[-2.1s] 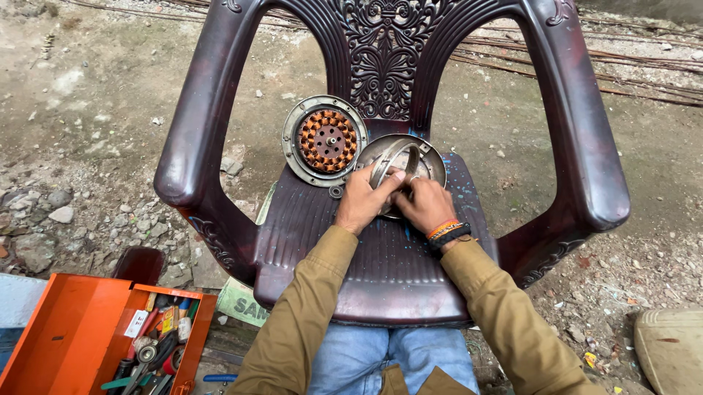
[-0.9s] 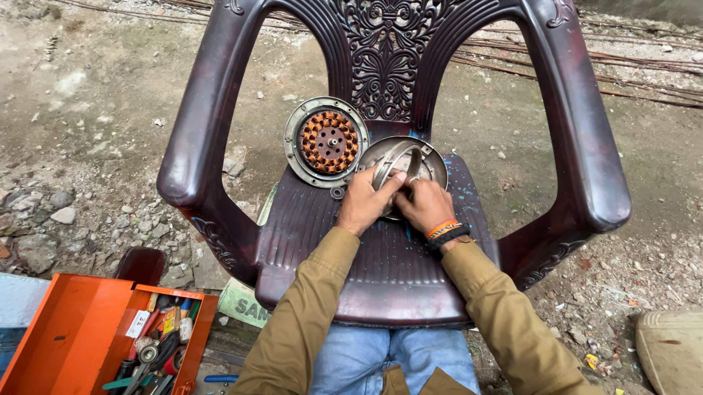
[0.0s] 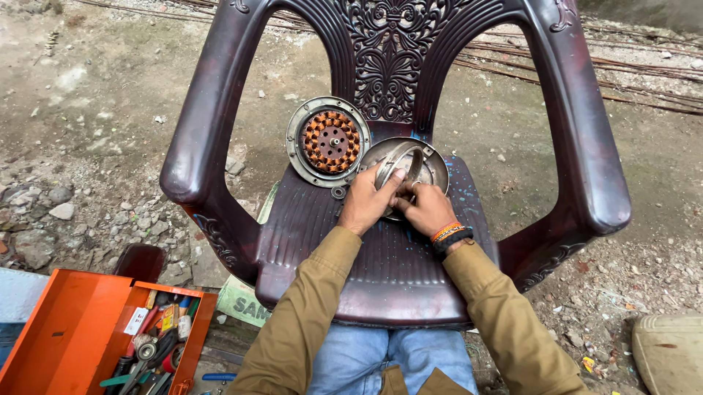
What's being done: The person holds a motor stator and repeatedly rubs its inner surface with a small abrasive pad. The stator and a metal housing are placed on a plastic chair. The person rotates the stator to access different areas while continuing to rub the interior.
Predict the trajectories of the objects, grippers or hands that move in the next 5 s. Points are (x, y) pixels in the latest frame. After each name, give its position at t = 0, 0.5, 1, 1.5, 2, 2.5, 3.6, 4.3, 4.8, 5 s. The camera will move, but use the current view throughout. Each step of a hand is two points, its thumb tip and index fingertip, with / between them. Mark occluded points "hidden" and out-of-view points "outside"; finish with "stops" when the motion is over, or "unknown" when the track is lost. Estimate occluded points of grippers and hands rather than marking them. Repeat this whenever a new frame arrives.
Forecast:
right hand: (393, 200)/(395, 193) (394, 200)/(397, 193) (402, 191)/(405, 187) (403, 185)/(408, 181) (399, 189)/(406, 184) (400, 192)/(408, 187) (392, 202)/(398, 195) (401, 191)/(407, 185) (398, 194)/(402, 183) (393, 201)/(398, 192)

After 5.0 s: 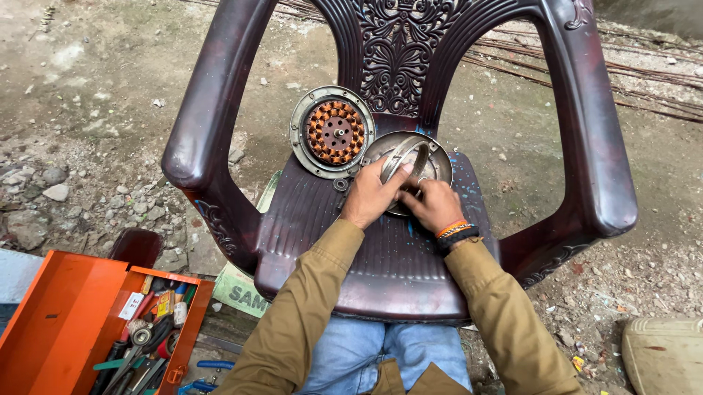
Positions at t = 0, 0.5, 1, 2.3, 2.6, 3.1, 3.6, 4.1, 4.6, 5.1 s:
right hand: (399, 194)/(403, 185) (406, 188)/(409, 182) (407, 184)/(413, 179) (408, 179)/(417, 175) (397, 193)/(400, 187) (400, 192)/(407, 187) (405, 189)/(409, 183) (408, 187)/(412, 182) (410, 183)/(416, 180) (409, 180)/(414, 179)

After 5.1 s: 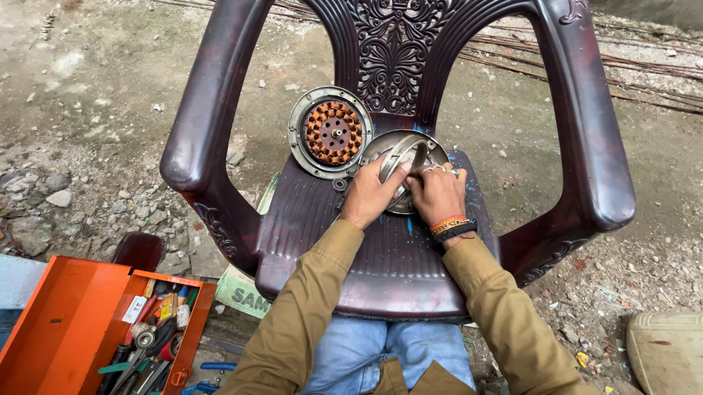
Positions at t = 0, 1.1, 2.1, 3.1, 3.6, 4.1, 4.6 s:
right hand: (409, 181)/(413, 179) (395, 190)/(401, 185) (399, 196)/(403, 187) (405, 183)/(411, 178) (405, 185)/(412, 179) (400, 190)/(410, 186) (399, 194)/(408, 187)

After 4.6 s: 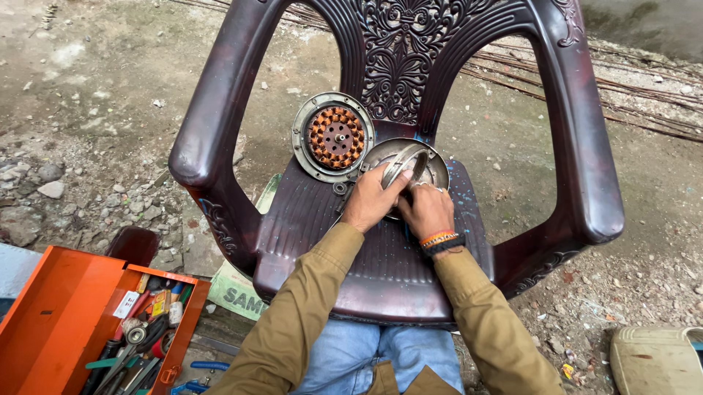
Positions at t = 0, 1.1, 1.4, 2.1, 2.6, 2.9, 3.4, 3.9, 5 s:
right hand: (398, 199)/(407, 192) (399, 190)/(409, 191) (398, 201)/(406, 194) (393, 193)/(405, 189) (393, 195)/(405, 192) (395, 198)/(408, 195) (396, 198)/(406, 195) (395, 195)/(408, 192) (418, 176)/(423, 172)

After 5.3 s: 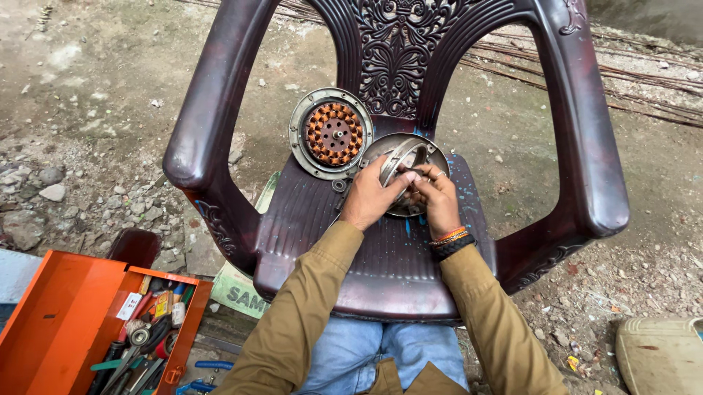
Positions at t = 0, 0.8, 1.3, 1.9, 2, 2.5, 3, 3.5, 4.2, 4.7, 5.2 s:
right hand: (418, 180)/(413, 171) (421, 176)/(417, 169) (418, 177)/(427, 161) (419, 176)/(428, 163) (419, 175)/(427, 161) (428, 174)/(420, 162) (422, 172)/(419, 159) (421, 172)/(418, 161) (420, 171)/(418, 166) stops

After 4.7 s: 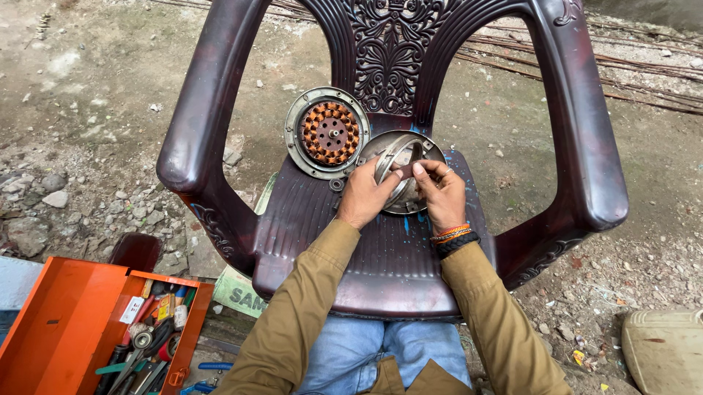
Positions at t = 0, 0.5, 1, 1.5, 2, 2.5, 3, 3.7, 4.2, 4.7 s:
right hand: (416, 168)/(415, 166) (417, 168)/(414, 166) (413, 173)/(415, 167) (416, 171)/(411, 168) (415, 168)/(402, 176) (423, 165)/(407, 179) (417, 168)/(409, 176) (405, 194)/(401, 191) (415, 204)/(393, 196) (398, 208)/(385, 199)

